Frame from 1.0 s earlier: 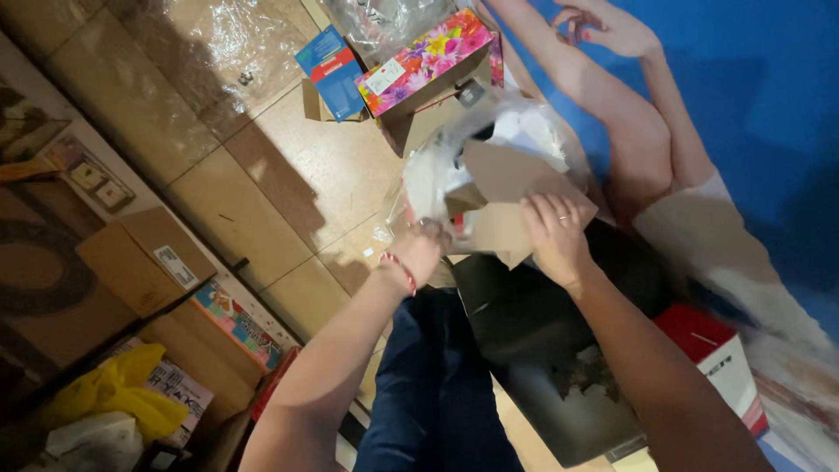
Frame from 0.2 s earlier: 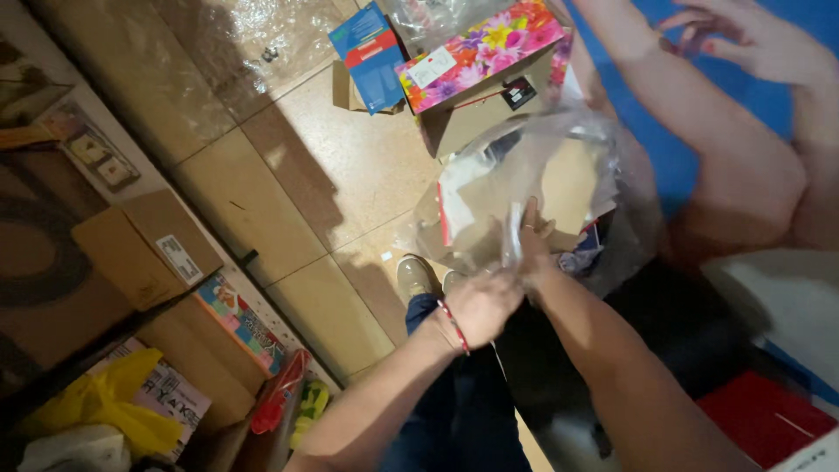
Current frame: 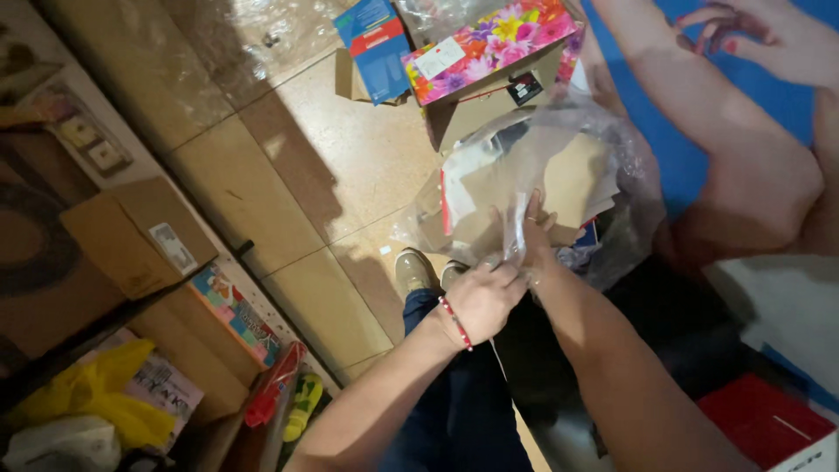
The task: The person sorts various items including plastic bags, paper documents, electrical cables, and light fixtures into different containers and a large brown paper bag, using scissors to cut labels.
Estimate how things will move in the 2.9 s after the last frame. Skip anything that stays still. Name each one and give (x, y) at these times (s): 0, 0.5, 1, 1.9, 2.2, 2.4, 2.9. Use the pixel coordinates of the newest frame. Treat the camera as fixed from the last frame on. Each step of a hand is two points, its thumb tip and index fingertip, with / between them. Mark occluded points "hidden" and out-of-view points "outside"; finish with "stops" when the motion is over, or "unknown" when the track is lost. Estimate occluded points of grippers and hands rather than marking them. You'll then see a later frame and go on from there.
brown cardboard piece: (564, 190) (575, 184) (576, 184) (604, 199) stops
left hand: (519, 290)/(522, 289) (526, 300)/(533, 290) (501, 366)/(497, 347) (330, 378)/(321, 377) (304, 331)/(300, 327) (276, 279)/(281, 280) (259, 192)/(262, 203)
right hand: (504, 240)/(503, 202) (526, 253)/(520, 214) (574, 272)/(577, 241) (376, 370)/(385, 344) (315, 325)/(325, 300) (352, 291)/(353, 263) (359, 198)/(373, 181)

